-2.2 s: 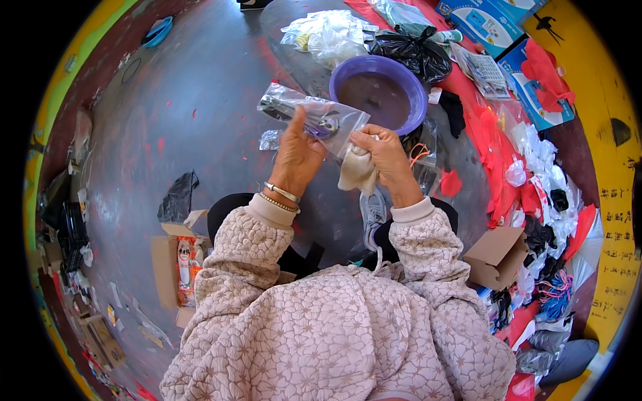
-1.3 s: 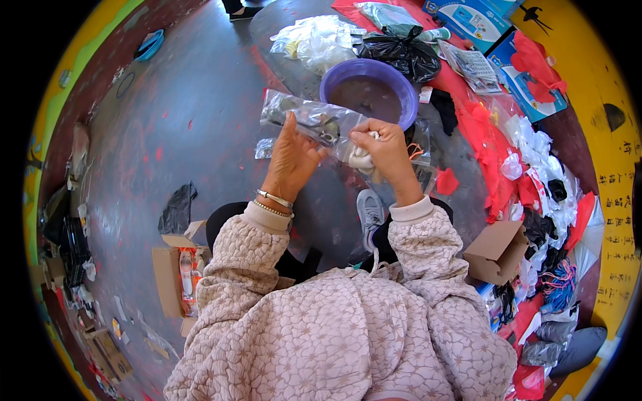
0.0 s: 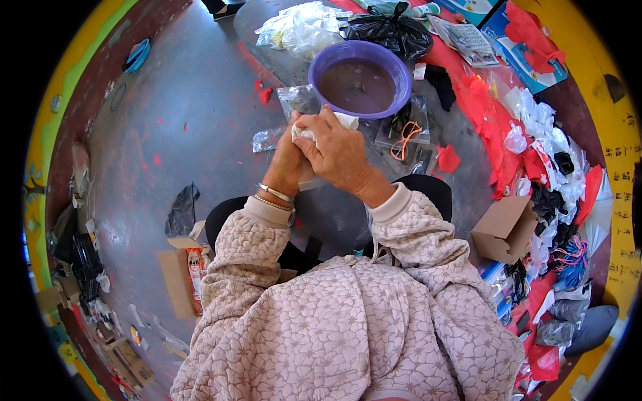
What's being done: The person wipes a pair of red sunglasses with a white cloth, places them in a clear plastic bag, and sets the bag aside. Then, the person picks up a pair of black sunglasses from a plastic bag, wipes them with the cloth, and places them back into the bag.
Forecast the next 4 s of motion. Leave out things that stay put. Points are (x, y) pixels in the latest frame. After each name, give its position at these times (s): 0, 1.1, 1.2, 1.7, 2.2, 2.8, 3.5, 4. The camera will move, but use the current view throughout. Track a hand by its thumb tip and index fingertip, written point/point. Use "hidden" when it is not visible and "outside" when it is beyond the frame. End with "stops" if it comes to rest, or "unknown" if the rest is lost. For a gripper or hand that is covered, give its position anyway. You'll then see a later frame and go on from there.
black sunglasses: (303, 104) (274, 104) (273, 103) (304, 92) (341, 183) (326, 146) (321, 150) (323, 152)
clear plastic zip bag: (301, 108) (280, 117) (279, 116) (312, 104) (346, 182) (327, 140) (324, 145) (327, 145)
white cloth: (323, 124) (359, 154) (340, 177) (368, 154) (408, 156) (387, 109) (371, 103) (392, 112)
left hand: (296, 110)/(328, 107) (249, 104)/(277, 83) (248, 102)/(273, 81) (237, 103)/(279, 83) (326, 156)/(354, 154) (327, 128)/(342, 131) (311, 125)/(337, 126) (317, 129)/(338, 124)
right hand: (305, 131)/(309, 122) (361, 112)/(359, 124) (335, 134)/(336, 146) (358, 117)/(353, 114) (378, 146)/(384, 152) (404, 65)/(398, 74) (377, 79)/(383, 82) (393, 74)/(387, 87)

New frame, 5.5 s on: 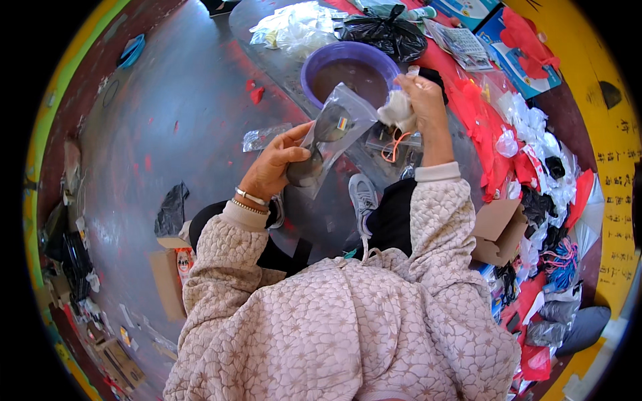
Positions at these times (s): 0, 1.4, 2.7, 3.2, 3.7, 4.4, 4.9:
black sunglasses: (319, 143) (300, 115) (312, 136) (319, 127) (327, 120) (316, 140) (323, 167)
clear plastic zip bag: (329, 138) (302, 122) (318, 139) (320, 131) (326, 120) (317, 146) (321, 177)
white cloth: (397, 110) (335, 148) (366, 140) (353, 153) (360, 145) (355, 152) (316, 122)
left hand: (306, 153)/(324, 126) (280, 102)/(311, 98) (306, 120)/(308, 142) (310, 121)/(316, 126) (307, 128)/(312, 126) (307, 125)/(318, 132) (328, 140)/(333, 126)
right hand: (395, 74)/(393, 82) (315, 115)/(319, 116) (358, 101)/(360, 104) (334, 122)/(339, 132) (351, 111)/(354, 112) (339, 125)/(337, 121) (316, 116)/(315, 105)

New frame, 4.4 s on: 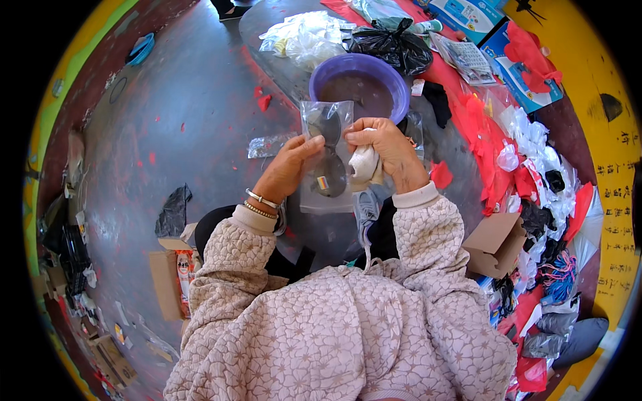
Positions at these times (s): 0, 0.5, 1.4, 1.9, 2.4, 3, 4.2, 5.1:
black sunglasses: (326, 150) (332, 177) (316, 137) (315, 126) (309, 111) (296, 110) (297, 107) (294, 93)
clear plastic zip bag: (327, 156) (330, 187) (325, 148) (319, 132) (321, 119) (304, 113) (305, 111) (289, 93)
white cloth: (364, 164) (330, 134) (427, 120) (426, 140) (405, 146) (414, 146) stops
left hand: (319, 135)/(328, 143) (338, 151)/(343, 138) (306, 116)/(331, 116) (305, 113)/(315, 108) (300, 105)/(312, 94) (282, 104)/(296, 94) (287, 102)/(303, 94) (289, 92)/(295, 82)
right hand: (349, 137)/(347, 133) (328, 127)/(328, 117) (439, 90)/(435, 96) (433, 134)/(432, 124) (421, 141)/(423, 131) (347, 115)/(342, 119) (350, 115)/(345, 114) (351, 107)/(356, 111)

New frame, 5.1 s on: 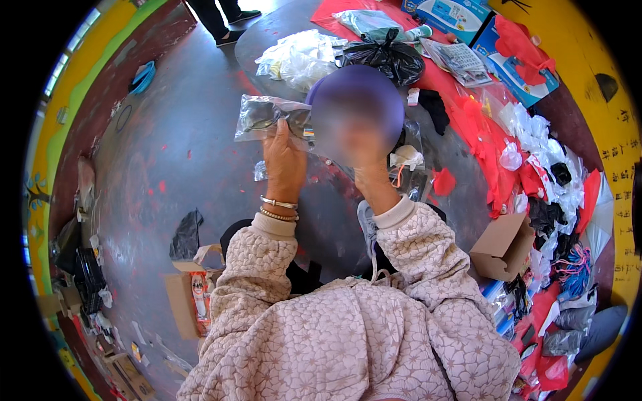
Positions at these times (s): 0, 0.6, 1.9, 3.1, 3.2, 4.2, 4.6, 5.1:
black sunglasses: (284, 119) (299, 119) (387, 110) (466, 146) (470, 148) (457, 150) (401, 128) (342, 124)
clear plastic zip bag: (279, 120) (284, 114) (271, 119) (418, 163) (421, 165) (434, 178) stops
left hand: (279, 119)/(284, 108) (301, 125)/(296, 101) (224, 128)/(235, 111) (401, 145)/(402, 145) (408, 151)/(409, 151) (438, 156)/(440, 146) (405, 121)/(414, 120) (354, 118)/(357, 111)
right hand: (339, 128)/(344, 130) (334, 129)/(332, 123) (421, 120)/(418, 114) (476, 171)/(475, 168) (479, 175)/(478, 172) (467, 176)/(466, 171) (427, 156)/(421, 147) (405, 157)/(404, 149)

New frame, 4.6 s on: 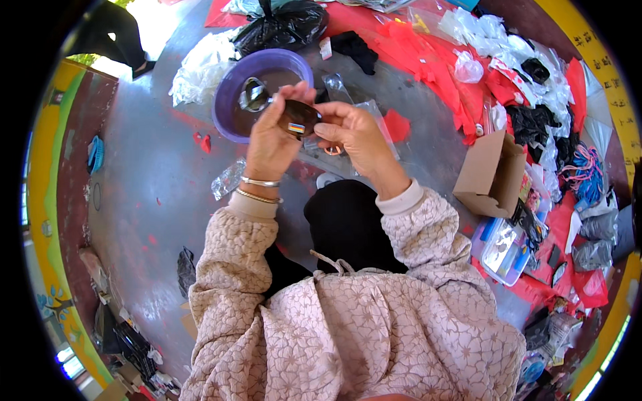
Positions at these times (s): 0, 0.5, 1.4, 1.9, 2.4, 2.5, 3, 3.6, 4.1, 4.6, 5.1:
black sunglasses: (278, 106) (219, 138) (242, 183) (211, 183) (226, 182) (223, 175) (207, 171) (203, 189) (213, 177) (196, 170) (195, 167)
white cloth: hidden (327, 122) (199, 169) (201, 144) (236, 131) (253, 127) (238, 178) (257, 151) (183, 159) (219, 153) (234, 148)
left hand: (277, 97)/(292, 88) (224, 127)/(231, 113) (244, 179)/(236, 149) (222, 193)/(216, 152) (237, 204)/(221, 164) (229, 196)/(210, 157) (205, 187)/(179, 158) (203, 191)/(204, 156) (191, 166)/(213, 153) (177, 168)/(192, 154) (176, 167)/(195, 152)
right hand: (324, 121)/(318, 112) (337, 118)/(333, 110) (227, 157)/(213, 157) (217, 114)/(200, 100) (234, 112)/(231, 114) (249, 97)/(245, 101) (227, 159)/(224, 150) (245, 119)/(247, 114) (191, 157)/(190, 144) (218, 140)/(212, 140) (237, 137)/(223, 128)

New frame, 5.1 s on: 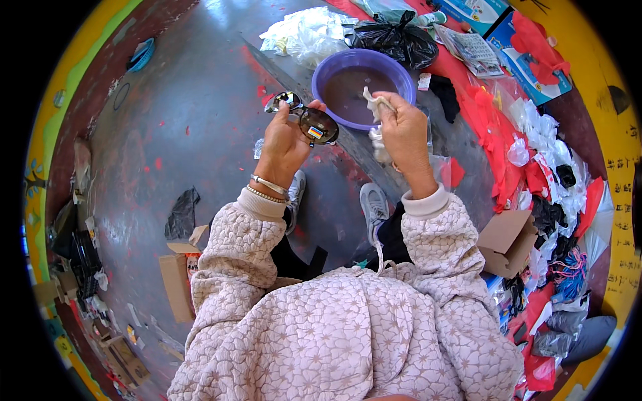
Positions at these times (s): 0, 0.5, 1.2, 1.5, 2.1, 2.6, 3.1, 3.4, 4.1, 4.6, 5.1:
black sunglasses: (301, 114) (293, 104) (303, 110) (328, 122) (323, 142) (336, 126) (321, 120) (346, 127) (340, 130) stops
clear plastic zip bag: (440, 170) (440, 170) (440, 170) (440, 170) (440, 170) (440, 170) (440, 170) (440, 170) (440, 170) (440, 170) (449, 184)
white cloth: (379, 122) (371, 146) (344, 154) (382, 109) (334, 90) (406, 98) (445, 104) (466, 137) (427, 132) (421, 137) (421, 137)
left hand: (281, 102)/(310, 100) (273, 92)/(302, 83) (307, 113)/(314, 95) (328, 122)/(341, 101) (316, 119)/(332, 115) (335, 103)/(359, 96) (323, 101)/(347, 91) (349, 111)/(369, 103) (346, 118)/(355, 112) stops
right hand: (379, 115)/(370, 100) (374, 124)/(365, 120) (325, 148)/(335, 132) (407, 73)/(397, 70) (323, 119)/(320, 113) (414, 80)/(405, 79) (458, 91)/(447, 85) (473, 130)/(468, 123) (403, 136)/(409, 129) (450, 192)/(455, 194) (450, 193)/(453, 194)

